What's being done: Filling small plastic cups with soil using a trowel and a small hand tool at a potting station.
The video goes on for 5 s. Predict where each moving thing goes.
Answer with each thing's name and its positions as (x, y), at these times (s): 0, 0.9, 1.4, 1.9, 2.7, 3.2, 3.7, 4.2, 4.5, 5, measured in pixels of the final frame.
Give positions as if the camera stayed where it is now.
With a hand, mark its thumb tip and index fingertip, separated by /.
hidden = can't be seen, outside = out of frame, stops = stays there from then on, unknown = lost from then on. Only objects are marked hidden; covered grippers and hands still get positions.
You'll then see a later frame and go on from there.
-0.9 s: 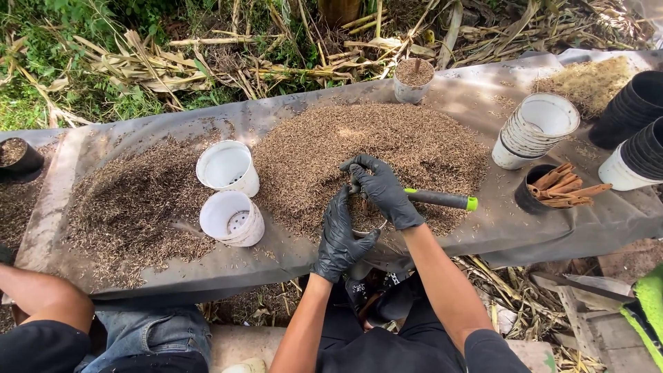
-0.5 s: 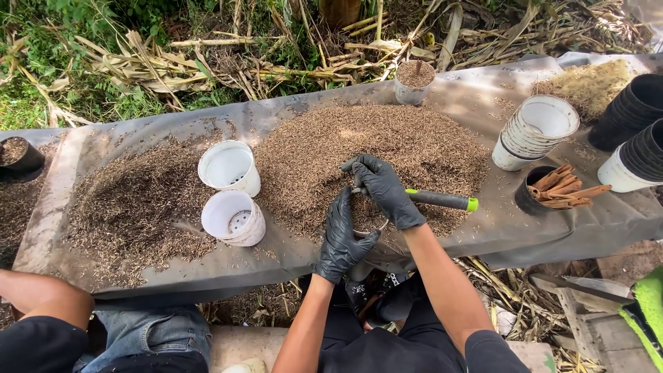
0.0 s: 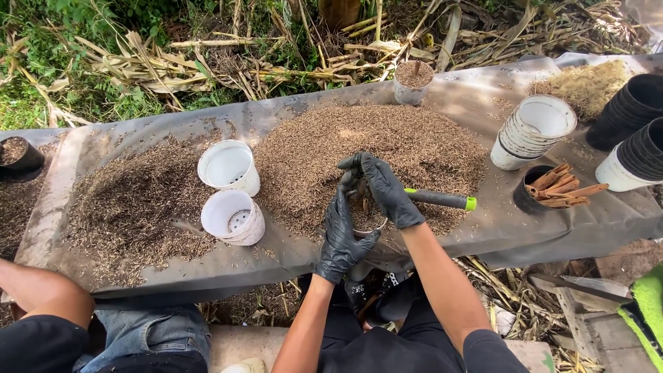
left hand: (384, 229)/(343, 183) (377, 227)/(345, 185) (376, 225)/(345, 185) (386, 219)/(342, 182) (383, 227)/(345, 185) (381, 229)/(356, 192) (376, 233)/(355, 199) (375, 231)/(346, 192) (375, 230)/(342, 190) (377, 232)/(348, 189)
right hand: (360, 152)/(340, 163) (389, 170)/(388, 155) (408, 132)/(393, 134) (365, 150)/(356, 164) (356, 156)/(346, 163) (364, 160)/(352, 164) (360, 163)/(349, 167) (359, 162)/(345, 166) (351, 156)/(337, 163) (392, 142)/(367, 150)

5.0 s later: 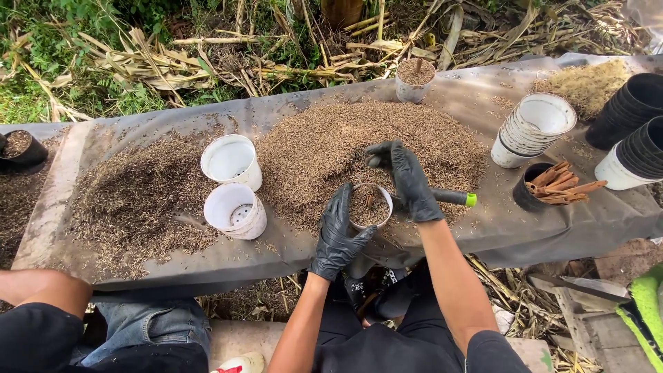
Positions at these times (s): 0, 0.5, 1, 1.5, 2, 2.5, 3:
left hand: (378, 227)/(350, 184) (386, 226)/(349, 183) (384, 225)/(349, 183) (385, 224)/(350, 181) (392, 222)/(361, 179) (374, 223)/(364, 194) (370, 223)/(348, 191)
right hand: (394, 138)/(369, 146) (376, 177)/(378, 154) (372, 158)/(376, 148) (382, 137)/(372, 144) (368, 146)/(360, 163) (366, 152)/(359, 161) (356, 156)/(345, 160)

